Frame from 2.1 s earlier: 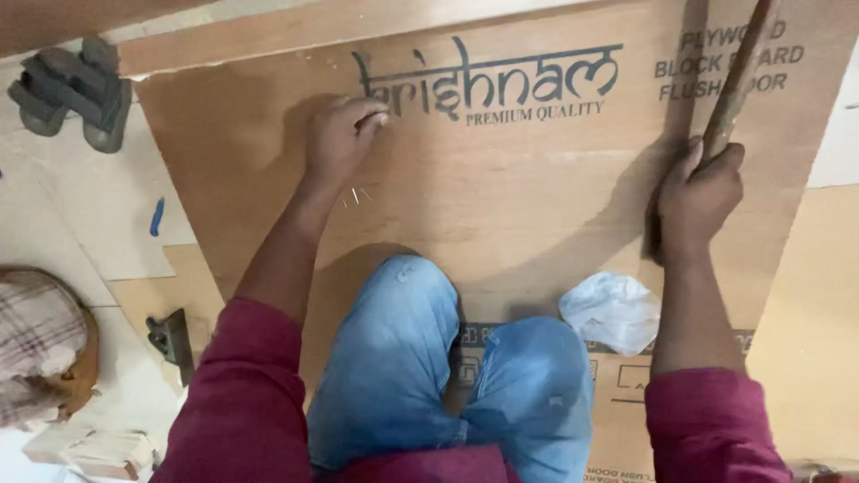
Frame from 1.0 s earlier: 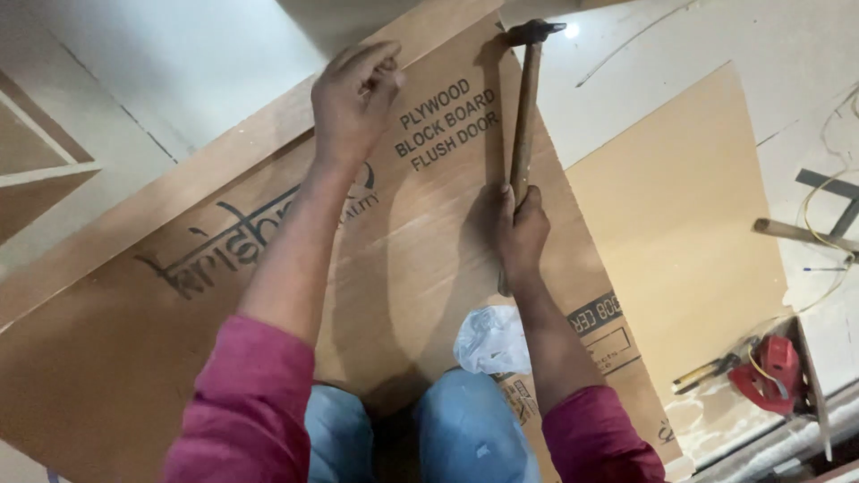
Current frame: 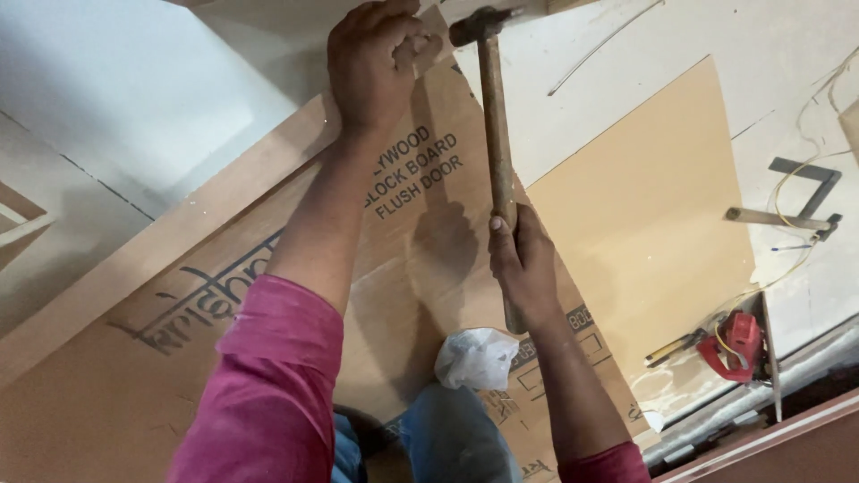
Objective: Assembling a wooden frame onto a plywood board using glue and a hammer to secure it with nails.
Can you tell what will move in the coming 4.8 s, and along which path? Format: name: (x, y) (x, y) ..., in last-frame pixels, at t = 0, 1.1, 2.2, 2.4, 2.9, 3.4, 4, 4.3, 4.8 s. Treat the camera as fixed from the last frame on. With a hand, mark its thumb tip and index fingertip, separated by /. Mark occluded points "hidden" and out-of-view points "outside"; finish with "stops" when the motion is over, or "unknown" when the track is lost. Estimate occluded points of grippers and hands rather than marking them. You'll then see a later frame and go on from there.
wooden-handled hammer: (498, 141) (496, 132) (475, 214) (420, 234) (391, 174) (407, 226) (472, 131) (564, 142) (463, 139)
left hand: (416, 31)/(417, 22) (413, 33)/(415, 22) (419, 72)/(401, 7) (420, 74)/(399, 11) (440, 58)/(403, 15) (434, 65)/(398, 22) stops
right hand: (495, 218)/(494, 222) (493, 203)/(501, 218) (467, 248)/(442, 266) (403, 265)/(378, 277) (364, 270)/(354, 275) (387, 263)/(393, 260) (464, 199)/(480, 203) (517, 233)/(522, 212) (458, 203)/(477, 205)

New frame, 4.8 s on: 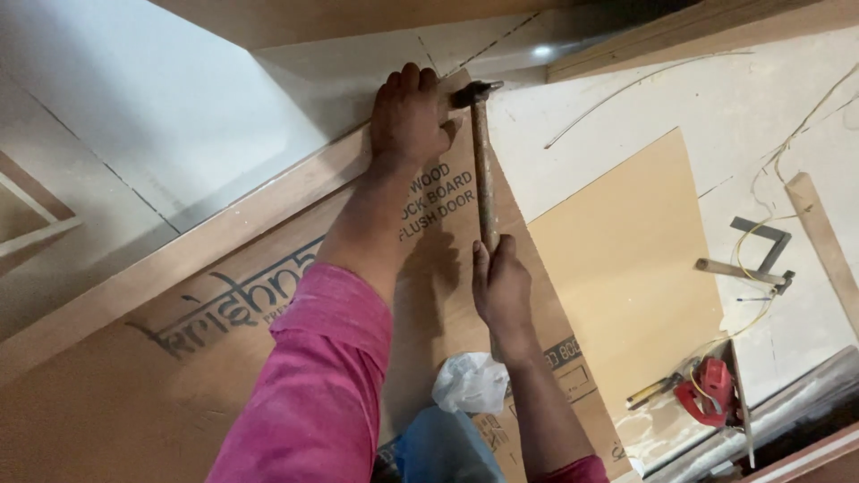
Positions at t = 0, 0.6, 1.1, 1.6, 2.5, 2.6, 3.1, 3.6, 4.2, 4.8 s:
wooden-handled hammer: (483, 188) (638, 213) (475, 178) (479, 182) (497, 338) (505, 341) hidden hidden (501, 418) (501, 418)
left hand: (453, 124)/(430, 82) (457, 120)/(427, 83) (439, 131)/(426, 83) (448, 126)/(430, 87) outside outside (295, 478)/(289, 471) outside (392, 407)/(398, 390) (547, 397)/(543, 379)
right hand: (478, 244)/(494, 246) (513, 261)/(517, 259) (488, 235)/(504, 229) (480, 229)/(492, 230) (516, 360)/(526, 349) (509, 378)/(521, 361) unknown

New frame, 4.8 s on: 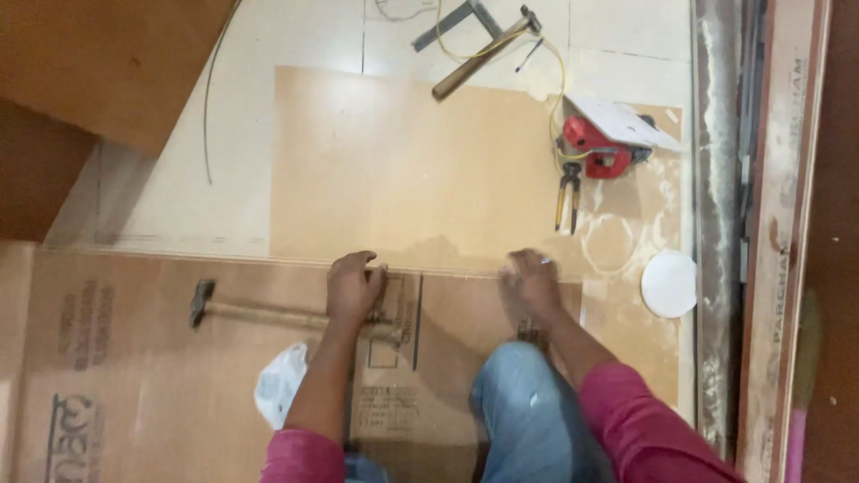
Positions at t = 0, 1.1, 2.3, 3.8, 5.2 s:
long wooden strip: outside outside (655, 100) (580, 395) (486, 316)
left hand: (384, 259)/(369, 252) (418, 92)/(386, 74) (552, 203)/(534, 174) (380, 386)/(358, 371) (392, 373)/(387, 364)
right hand: (511, 269)/(515, 252) (544, 18)/outside (598, 168)/(600, 151) outside/(431, 458) (569, 332)/(570, 308)

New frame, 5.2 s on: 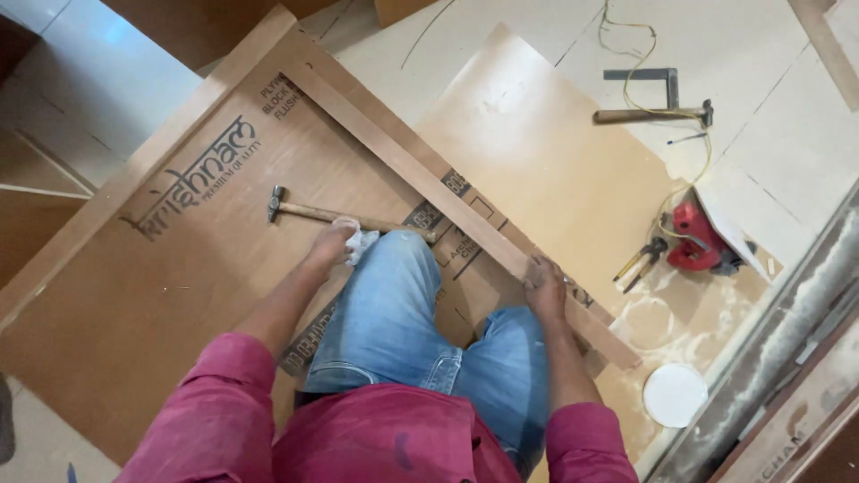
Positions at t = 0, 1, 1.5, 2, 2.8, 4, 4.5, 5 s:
long wooden strip: (456, 212) (503, 202) (498, 204) (492, 206) (496, 198) (633, 168) (590, 161) (517, 148)
white glue bucket: hidden outside (554, 447) outside (704, 449) (651, 341) stops
flat glue spreader stick: hidden outside outside outside hidden (723, 340) (714, 333) (714, 369)
left hand: (354, 226)/(355, 225) (485, 233)/(478, 211) unknown
right hand: (525, 279)/(537, 256) outside (534, 449)/(523, 447) outside outside/(697, 475) (692, 327)/(672, 335) (669, 333)/(667, 334) (659, 387)/(668, 380)

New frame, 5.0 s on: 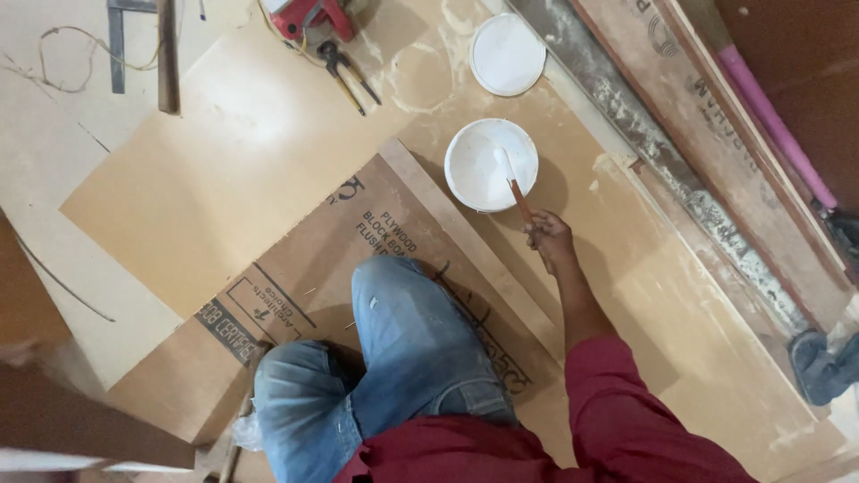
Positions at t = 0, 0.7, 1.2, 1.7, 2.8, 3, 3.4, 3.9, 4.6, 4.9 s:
long wooden strip: (74, 423) (241, 228) hidden hidden outside outside outside outside (50, 338) (13, 345)
flat glue spreader stick: (517, 195) (544, 241) (555, 237) (356, 259) outside outside outside (3, 317) (144, 423) (148, 361)
left hand: outside/(79, 333) (230, 415)/(204, 380) unknown
right hand: (529, 226)/(530, 209) (547, 237)/(534, 236) (563, 223)/(539, 226) (402, 303)/(367, 244) outside outside outside (108, 294)/(2, 320) (245, 353)/(178, 379) (187, 360)/(181, 328)

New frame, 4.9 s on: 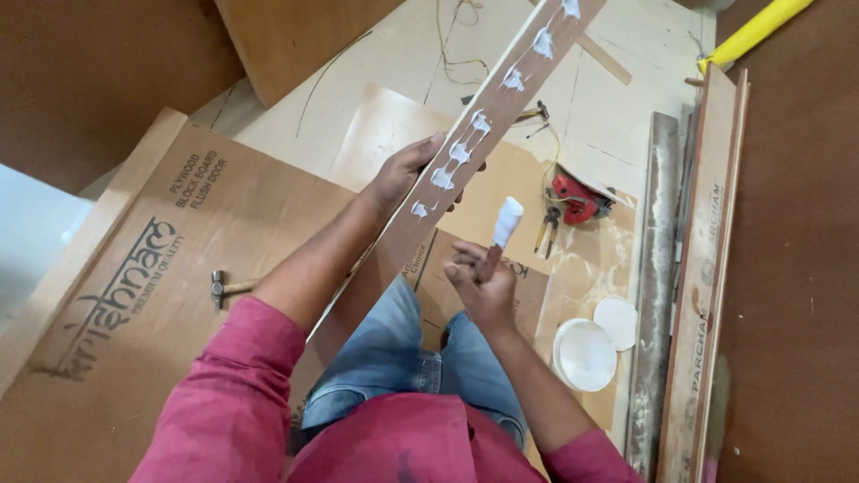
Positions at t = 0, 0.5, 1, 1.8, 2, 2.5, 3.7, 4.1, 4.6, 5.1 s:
long wooden strip: (450, 174) (467, 196) (484, 163) (476, 166) (482, 162) (482, 174) (493, 171) (479, 178) (476, 176) (467, 181)
flat glue spreader stick: (495, 251) (540, 184) (589, 95) (567, 104) (539, 127) (640, 119) (565, 146) (589, 146) (508, 217) (479, 295)
left hand: (439, 136)/(471, 150) (384, 231)/(427, 253) (419, 209)/(445, 221) (429, 189)/(462, 202) (433, 187)/(462, 198) (425, 195)/(455, 205) (436, 193)/(466, 211) (432, 186)/(462, 212) (434, 180)/(468, 204) (437, 163)/(474, 190)
right hand: (449, 267)/(457, 248) (492, 183)/(484, 181) (573, 150)/(599, 102) (556, 161)/(576, 114) (523, 186)/(539, 136) (648, 156)/(664, 122) (559, 198)/(559, 169) (601, 181)/(600, 154) (529, 234)/(515, 212) (498, 297)/(485, 279)

